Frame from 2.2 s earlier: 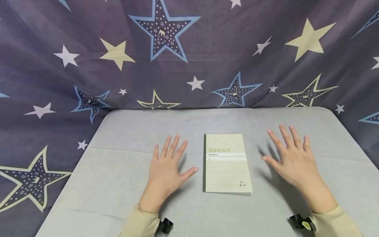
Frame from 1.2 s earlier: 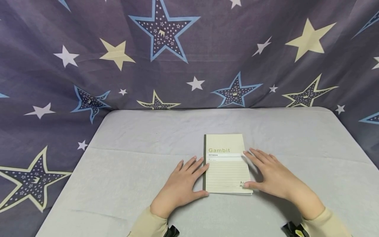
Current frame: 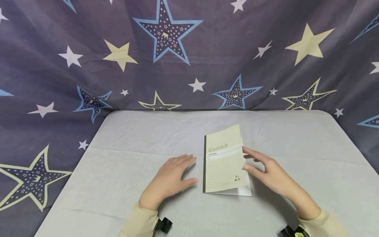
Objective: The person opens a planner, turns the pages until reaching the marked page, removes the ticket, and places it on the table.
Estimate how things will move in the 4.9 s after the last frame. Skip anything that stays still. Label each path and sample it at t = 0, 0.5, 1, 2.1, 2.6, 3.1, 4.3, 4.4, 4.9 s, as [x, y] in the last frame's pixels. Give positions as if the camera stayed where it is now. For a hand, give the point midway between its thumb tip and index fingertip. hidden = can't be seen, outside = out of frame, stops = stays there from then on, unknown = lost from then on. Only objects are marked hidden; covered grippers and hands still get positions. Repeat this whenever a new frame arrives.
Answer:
pale green lined notebook: [225, 162] [223, 165] [206, 162] stops
left hand: [193, 167] [177, 151] [171, 151] [166, 166] [167, 167] [167, 167] [159, 156] [163, 158] [168, 165]
right hand: [238, 156] [209, 156] [194, 179] [237, 179] [236, 177] [229, 163] [180, 174] [181, 175] [221, 172]

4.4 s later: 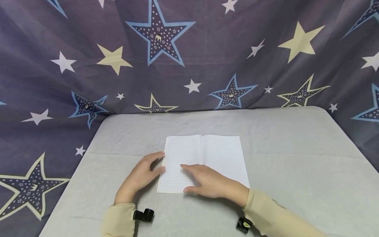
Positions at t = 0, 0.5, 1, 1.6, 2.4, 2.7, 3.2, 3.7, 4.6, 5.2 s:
left hand: [161, 160] [167, 167] [166, 167] [167, 167] [161, 166] [157, 164] [170, 164] unknown
right hand: [180, 176] [219, 172] [234, 177] [234, 163] [193, 167] [190, 175] [193, 177] [231, 175] [232, 176] [230, 161]

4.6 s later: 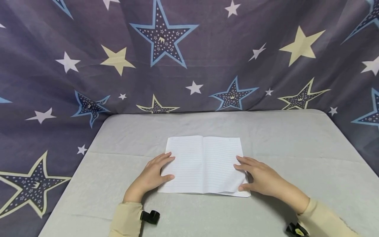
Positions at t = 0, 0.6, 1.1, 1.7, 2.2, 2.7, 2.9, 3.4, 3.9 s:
right hand: [232, 177] [231, 162] [210, 162] [191, 173] [200, 180] [234, 178] [235, 178] [232, 173] [235, 156]

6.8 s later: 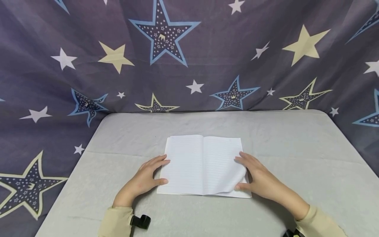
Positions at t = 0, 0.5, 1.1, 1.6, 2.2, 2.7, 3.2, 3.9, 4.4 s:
right hand: [231, 172] [215, 165] [185, 171] [184, 178] [221, 176] [234, 181] [232, 179] [222, 163] [190, 176]

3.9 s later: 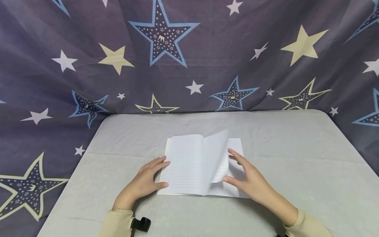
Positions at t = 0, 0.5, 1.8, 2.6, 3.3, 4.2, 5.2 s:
right hand: [222, 163] [190, 176] [225, 182] [236, 182] [235, 171] [193, 174] [206, 178]

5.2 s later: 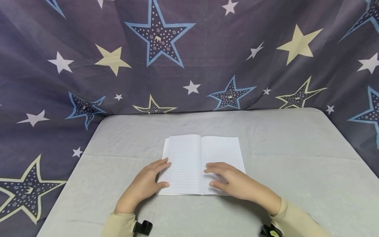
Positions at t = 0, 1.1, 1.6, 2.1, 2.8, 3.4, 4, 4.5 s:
right hand: [204, 177] [231, 175] [229, 172] [223, 159] [196, 170] [194, 183] [206, 177] [233, 180]

